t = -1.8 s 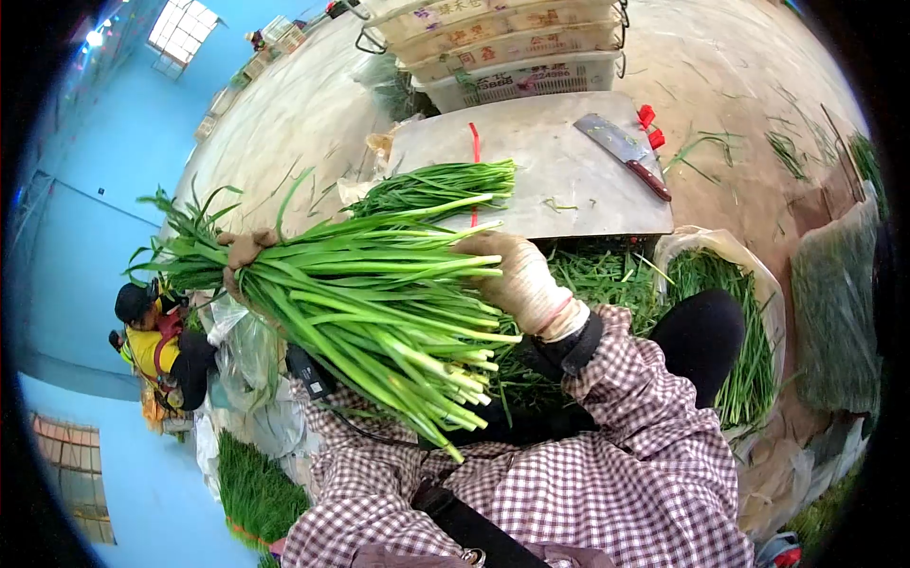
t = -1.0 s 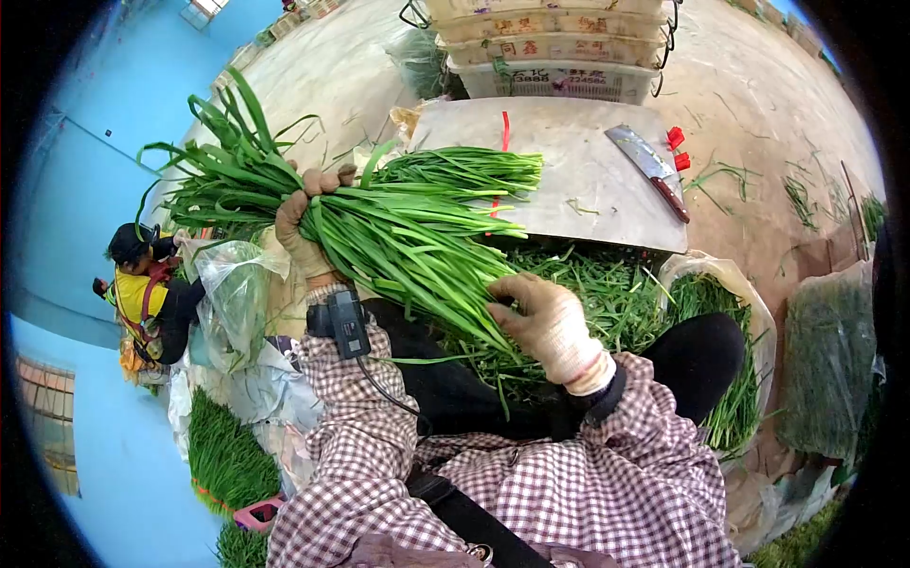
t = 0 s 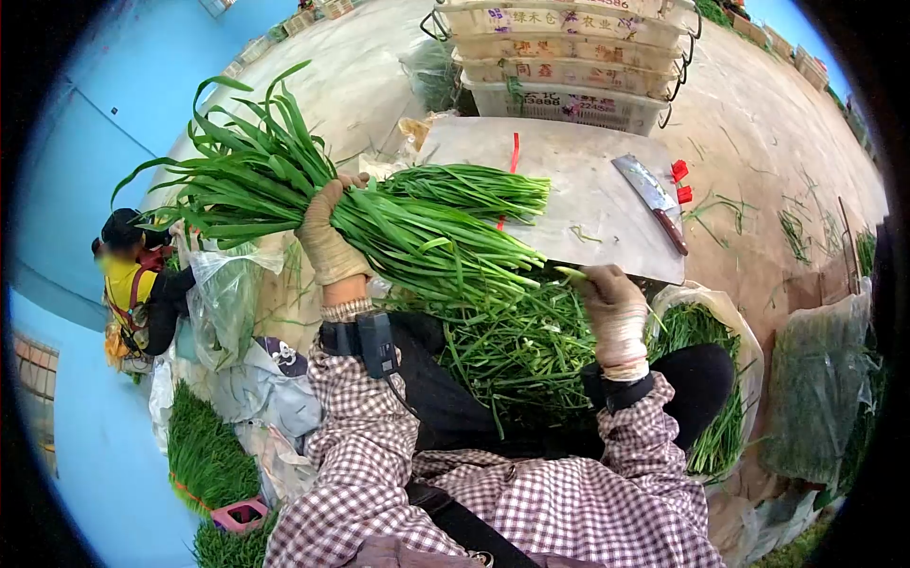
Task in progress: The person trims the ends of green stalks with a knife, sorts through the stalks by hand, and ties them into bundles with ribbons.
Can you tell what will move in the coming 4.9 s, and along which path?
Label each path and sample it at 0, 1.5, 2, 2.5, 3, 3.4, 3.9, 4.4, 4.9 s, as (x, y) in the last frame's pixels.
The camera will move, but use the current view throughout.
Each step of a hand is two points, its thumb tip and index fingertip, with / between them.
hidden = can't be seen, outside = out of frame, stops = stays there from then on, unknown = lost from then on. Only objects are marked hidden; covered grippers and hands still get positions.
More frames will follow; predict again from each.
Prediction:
large bunch of green stalks: (377, 220) (351, 234) (355, 250) (376, 260) (374, 264) (376, 261) (356, 280) (353, 310) (359, 307)
left hand: (331, 183)/(345, 181) (285, 210)/(294, 209) (275, 233)/(287, 229) (288, 245)/(304, 237) (283, 264)/(302, 256) (285, 268)/(298, 255) (275, 310)/(291, 293) (294, 325)/(309, 313) (287, 314)/(294, 307)
right hand: (570, 285)/(577, 276) (538, 285)/(556, 256) (569, 298)/(570, 282) (493, 248)/(508, 226) (575, 253)/(575, 248) (470, 260)/(468, 275) (574, 308)/(579, 267) (487, 273)/(489, 255) (416, 288)/(415, 262)

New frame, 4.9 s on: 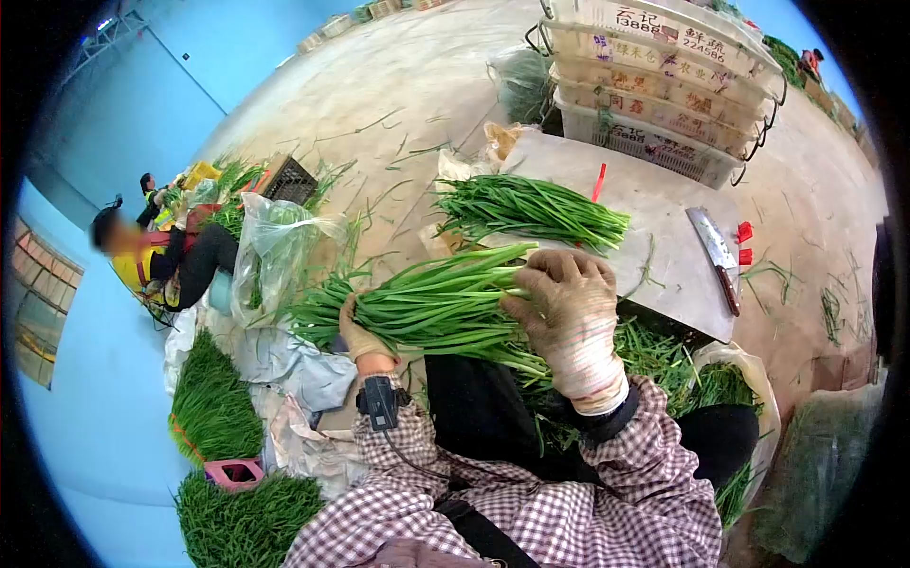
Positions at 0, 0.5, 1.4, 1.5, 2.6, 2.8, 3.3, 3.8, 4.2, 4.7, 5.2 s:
large bunch of green stalks: (427, 305) (434, 316) (449, 307) (448, 309) (435, 311) (437, 311) (444, 316) (416, 300) (438, 306) (448, 326) (439, 313)
left hand: (350, 296)/(359, 290) (348, 290)/(359, 284) (358, 281)/(367, 280) (358, 280)/(368, 279) (356, 280)/(371, 280) (363, 278)/(378, 278) (361, 277)/(373, 277) (322, 283)/(334, 280) (333, 280)/(341, 278) (366, 285)/(385, 282) (349, 300)/(369, 290)
right hand: (515, 306)/(521, 280) (578, 289)/(570, 279) (518, 345)/(526, 321) (521, 342)/(526, 321) (541, 345)/(558, 335) (525, 348)/(534, 329) (522, 367)/(523, 358) (642, 388)/(641, 376) (557, 312)/(551, 274) (632, 348)/(636, 341) (540, 350)/(543, 315)

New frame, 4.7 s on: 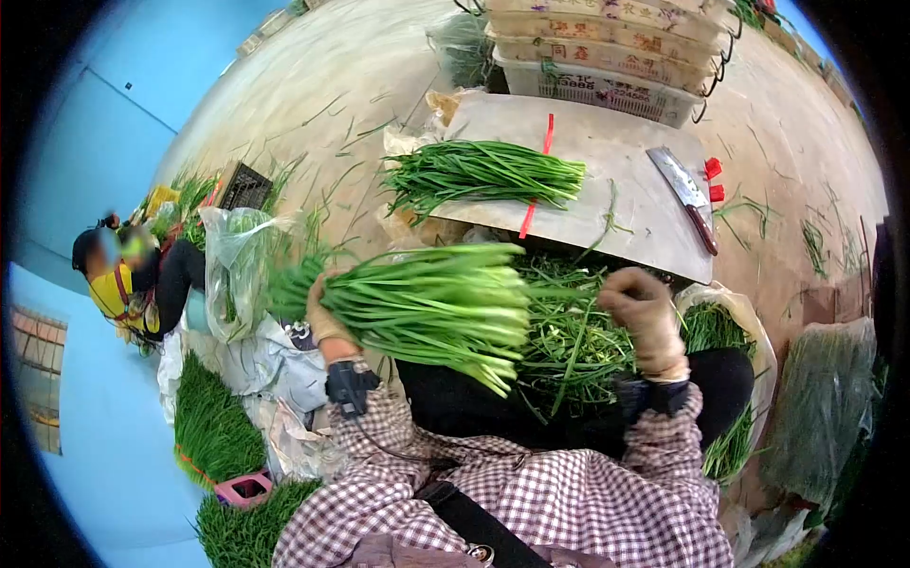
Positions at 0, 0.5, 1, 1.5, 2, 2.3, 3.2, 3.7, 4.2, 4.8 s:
large bunch of green stalks: (405, 305) (390, 294) (377, 285) (378, 294) (384, 297) (380, 286) (404, 264) (385, 255) (370, 265) (357, 249)
left hand: (316, 278)/(334, 272) (307, 296)/(325, 283) (301, 296)/(316, 285) (301, 303)/(315, 287) (307, 301)/(324, 285) (293, 293)/(308, 278) (297, 244)/(306, 217) (287, 237)/(293, 205) (262, 256)/(258, 204) (234, 266)/(218, 194)
right hand: (597, 302)/(601, 294) (491, 319)/(490, 280) (469, 320)/(486, 286) (588, 295)/(583, 275) (461, 308)/(469, 287) (580, 262)/(584, 249) (493, 317)/(484, 304) (556, 306)/(555, 268) (602, 247)/(601, 238) (641, 228)/(653, 208)

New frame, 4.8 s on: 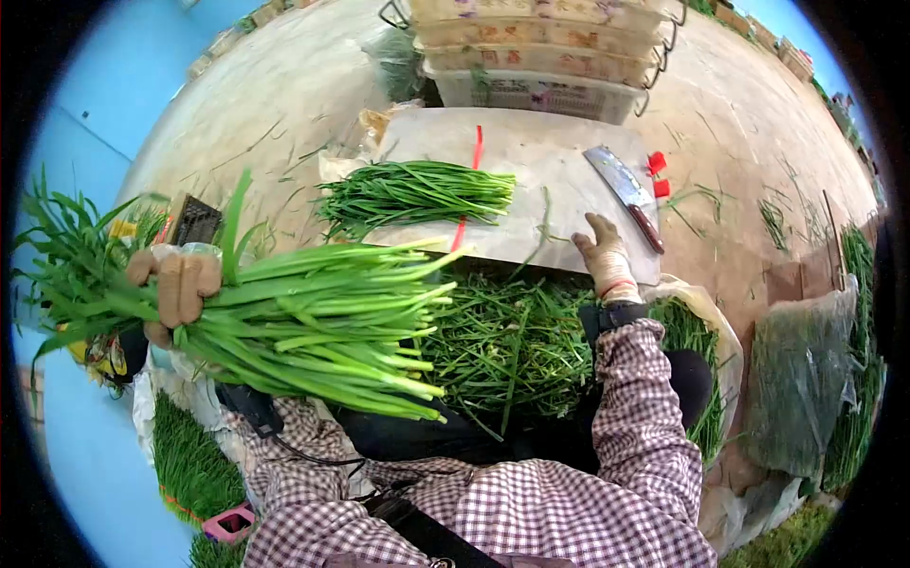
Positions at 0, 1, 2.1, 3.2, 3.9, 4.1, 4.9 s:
large bunch of green stalks: (263, 310) (300, 269) (326, 245) (572, 181) (579, 182) (578, 171) (575, 168)
single thin green stalk: (545, 224) (479, 261) hidden hidden hidden hidden hidden
left hand: (162, 337)/(137, 276) (249, 259)/(254, 229) (199, 179)/(210, 134) (544, 227)/(523, 212) (574, 228)/(553, 204) (584, 228)/(597, 201) (582, 244)/(614, 224)
right hand: (576, 236)/(589, 214) (485, 265)/(477, 272) (580, 276)/(580, 268) (624, 211)/(627, 215) (625, 224)/(629, 217) (605, 242)/(610, 229) (623, 237)/(622, 229)

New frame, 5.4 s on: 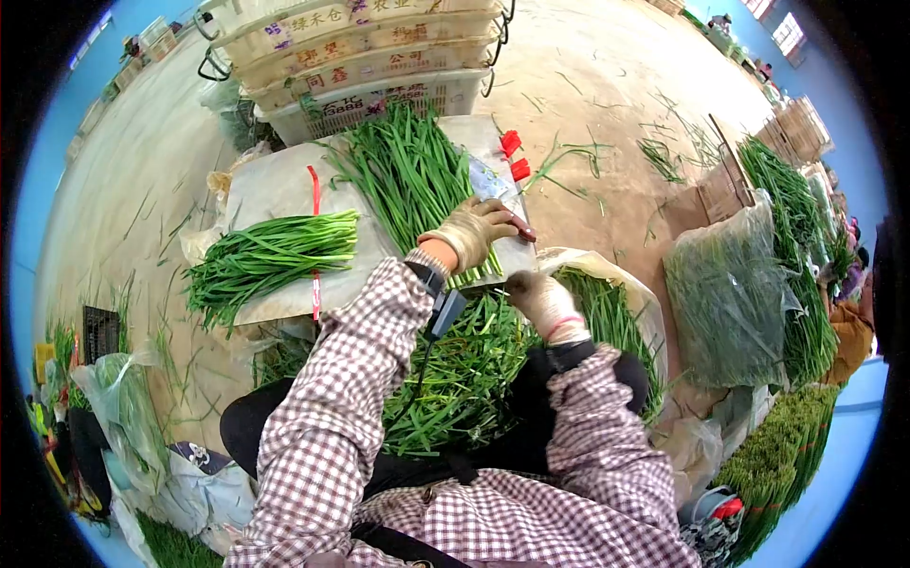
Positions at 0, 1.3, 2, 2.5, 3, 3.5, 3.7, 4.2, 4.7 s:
large bunch of green stalks: (415, 185) (412, 187) (374, 141) (200, 255) (237, 262) (258, 251) (271, 248) (261, 249) (244, 251)
left hand: (485, 240)/(507, 231) (410, 219)/(419, 230) (408, 200)/(385, 188) (242, 232)/(265, 231) (280, 245)/(305, 255) (292, 268)/(292, 217) (303, 278)/(299, 213) (300, 274)/(301, 212) (295, 270)/(293, 214)
right hand: (513, 296)/(515, 284) (433, 228)/(445, 228) (391, 228)/(406, 188) (254, 256)/(232, 222) (304, 253)/(282, 219) (314, 258)/(299, 217) (361, 204)/(354, 188) (349, 281)/(345, 253) (336, 266)/(307, 206)

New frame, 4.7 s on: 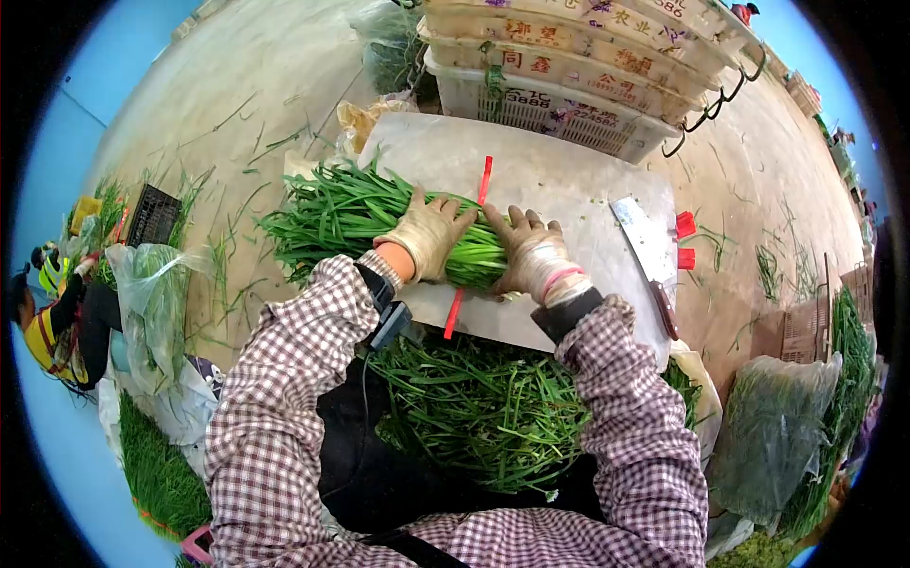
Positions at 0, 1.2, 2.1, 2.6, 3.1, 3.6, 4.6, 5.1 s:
large bunch of green stalks: (387, 227) (457, 237) (467, 281) (459, 275) (449, 275) (441, 268) (453, 269) (454, 273)
red ribbon: (485, 183) (485, 183) (561, 237) (557, 237) (535, 237) (541, 251) (554, 281) (559, 273)
left hand: (444, 276)/(463, 210) (532, 310)/(535, 244) (519, 312)/(543, 257) (528, 315)/(540, 263) (523, 310)/(545, 273) (527, 304)/(537, 263) (524, 290)/(542, 270) (536, 321)/(542, 273)
right hand: (498, 295)/(487, 209) (551, 298)/(560, 239) (534, 343)/(533, 326) (578, 256)/(581, 235) (521, 195)/(523, 204) (556, 309)/(539, 284) (533, 303)/(533, 300) (563, 331)/(583, 254)

